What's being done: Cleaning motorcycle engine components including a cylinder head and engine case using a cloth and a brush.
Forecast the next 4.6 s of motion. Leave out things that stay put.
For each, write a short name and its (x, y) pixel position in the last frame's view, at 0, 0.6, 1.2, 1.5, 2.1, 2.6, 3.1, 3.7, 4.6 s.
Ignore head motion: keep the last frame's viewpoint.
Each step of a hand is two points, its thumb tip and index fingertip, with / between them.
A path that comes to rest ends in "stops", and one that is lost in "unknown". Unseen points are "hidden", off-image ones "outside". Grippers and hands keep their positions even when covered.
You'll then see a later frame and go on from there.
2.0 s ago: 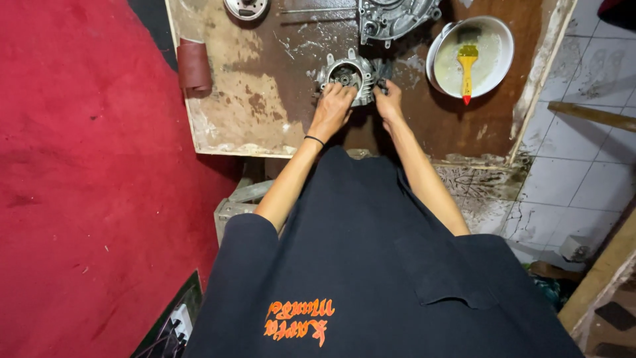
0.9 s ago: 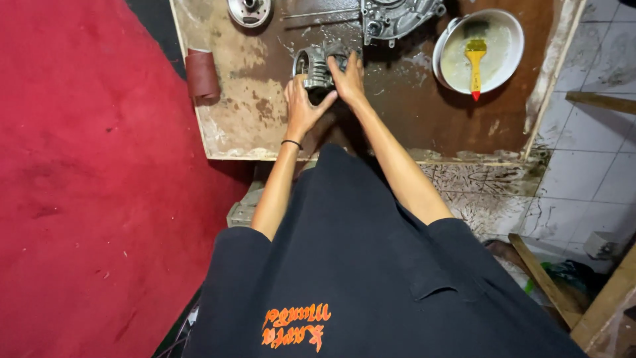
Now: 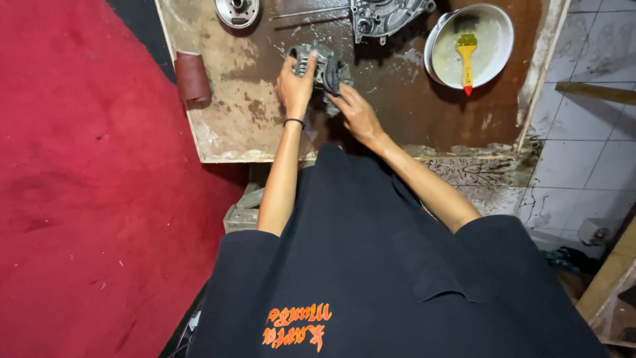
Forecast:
grey metal cylinder head: (313, 68) (317, 67) (316, 66) (310, 83) (311, 91) (323, 95) (331, 103) (309, 110) (321, 88)
dark grey cloth: (334, 82) (340, 57) (341, 56) (330, 63) (328, 61) (354, 79) (376, 99) (341, 89) (365, 74)
left hand: (315, 54)/(301, 64) (308, 43)/(297, 53) (307, 44)/(297, 59) (315, 76)/(306, 86) (318, 94)/(310, 96) (335, 114)/(327, 110) (349, 125)/(342, 122) (312, 122)/(295, 119) (304, 77)/(303, 80)
right hand: (348, 111)/(331, 89) (338, 59)/(348, 55) (339, 57)/(348, 53) (332, 58)/(334, 56) (331, 80)/(328, 58) (350, 108)/(349, 90) (371, 90)/(375, 101) (333, 101)/(338, 89) (368, 68)/(372, 68)

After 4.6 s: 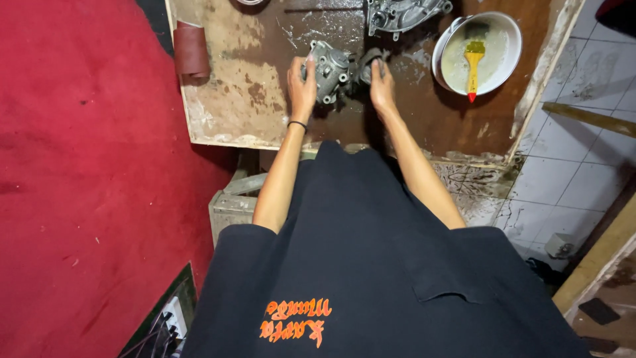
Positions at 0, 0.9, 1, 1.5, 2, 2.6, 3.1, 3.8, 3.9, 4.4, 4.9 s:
dark grey cloth: (370, 66) (354, 62) (353, 68) (357, 68) (365, 96) (326, 52) (318, 65) (336, 67) (339, 71) (376, 67) (423, 91)
right hand: (374, 60)/(377, 60) (353, 62)/(359, 59) (352, 65)/(357, 61) (353, 78)/(360, 64) (376, 97)/(380, 86) (323, 64)/(320, 41) (324, 77)/(321, 63) (349, 67)/(340, 51) (338, 77)/(339, 53) (359, 61)/(363, 72) (444, 56)/(429, 71)

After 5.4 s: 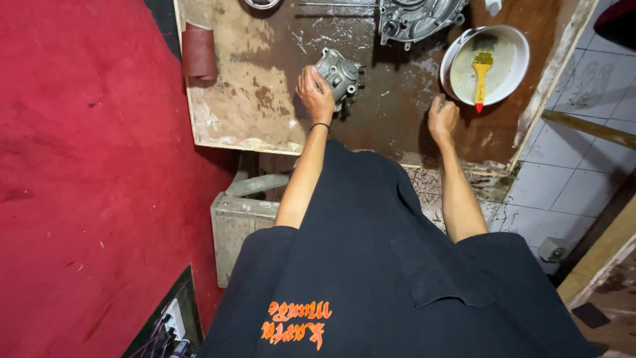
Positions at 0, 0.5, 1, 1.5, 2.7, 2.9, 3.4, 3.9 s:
dark grey cloth: (440, 101) (417, 91) (390, 80) (359, 66) (359, 101) (355, 75) (349, 89) (334, 68)
right hand: (437, 92)/(437, 107) (405, 83)/(410, 79) (321, 77)/(316, 59) (367, 72)/(355, 56) (373, 114)/(360, 92) (365, 88)/(356, 58) (360, 103)/(346, 81) (346, 86)/(331, 64)

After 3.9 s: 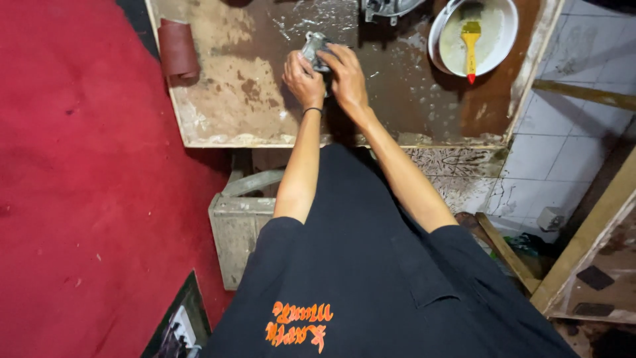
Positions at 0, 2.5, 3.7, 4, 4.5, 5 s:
grey metal cylinder head: (321, 58) (325, 60) (302, 43) (296, 39) (290, 45) (281, 47)
dark grey cloth: (324, 56) hidden (339, 17) (339, 59) (282, 36) (286, 25)
left hand: (302, 55)/(301, 51) (309, 47)/(304, 44) (286, 35)/(269, 33) (293, 34)/(263, 40) (286, 48)/(263, 46) (296, 51)/(261, 60)
right hand: (338, 74)/(321, 52) (351, 37)/(356, 37) (351, 36)/(352, 21) (347, 66)/(346, 64) (297, 34)/(284, 19) (307, 36)/(291, 27)

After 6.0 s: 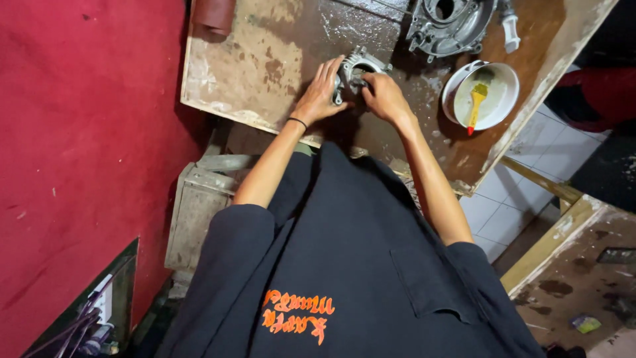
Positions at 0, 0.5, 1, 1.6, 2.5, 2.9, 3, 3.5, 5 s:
grey metal cylinder head: (360, 77) (360, 83) (356, 83) (362, 90) (373, 67) (348, 59) (335, 53) (307, 28) (277, 25)
dark grey cloth: (360, 80) (384, 51) (367, 83) (394, 81) (416, 122) (414, 116) (416, 116) (416, 113) (404, 127)
silver engine case with long studs: (453, 20) (453, 20) (453, 20) (453, 20) (453, 20) (453, 20) (453, 20) (453, 20) (417, 54)
left hand: (350, 105)/(341, 56) (352, 108)/(340, 58) (347, 110)/(346, 64) (343, 115)/(344, 76) (369, 65)/(346, 30) (339, 49)/(318, 24) (328, 46)/(309, 12) (297, 15)/outside (323, 62)/(304, 20)
right hand: (366, 90)/(366, 82) (393, 68)/(389, 49) (385, 81)/(378, 74) (400, 78)/(401, 84) (428, 128)/(420, 129) (425, 122)/(418, 119) (423, 122)/(416, 119) (423, 121)/(419, 115) (411, 95)/(414, 86)

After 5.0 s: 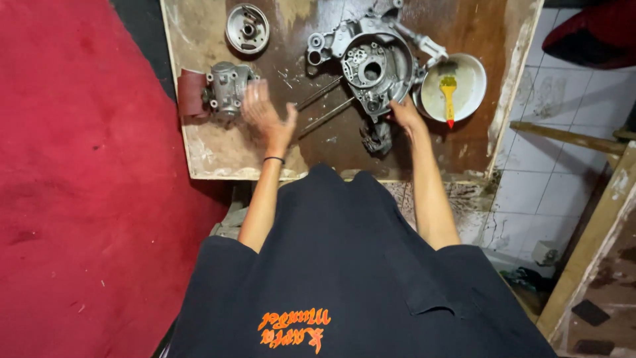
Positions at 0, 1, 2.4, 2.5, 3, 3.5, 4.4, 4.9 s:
silver engine case with long studs: (377, 65) (372, 68) (356, 81) stops
yellow brush with red tip: (448, 92) (455, 87) (461, 97) (467, 89) (447, 83) (356, 78) (339, 72) (344, 75)
left hand: (294, 105)/(263, 80) (316, 125)/(306, 97) (342, 120)/(332, 107) (344, 121)/(333, 108) stops
right hand: (391, 99)/(393, 90) (466, 104)/(477, 105) (485, 89)/(486, 87) (492, 81)/(491, 80) (482, 92)/(479, 85) (378, 89)/(378, 81) (356, 71)/(351, 59) (363, 70)/(361, 67)

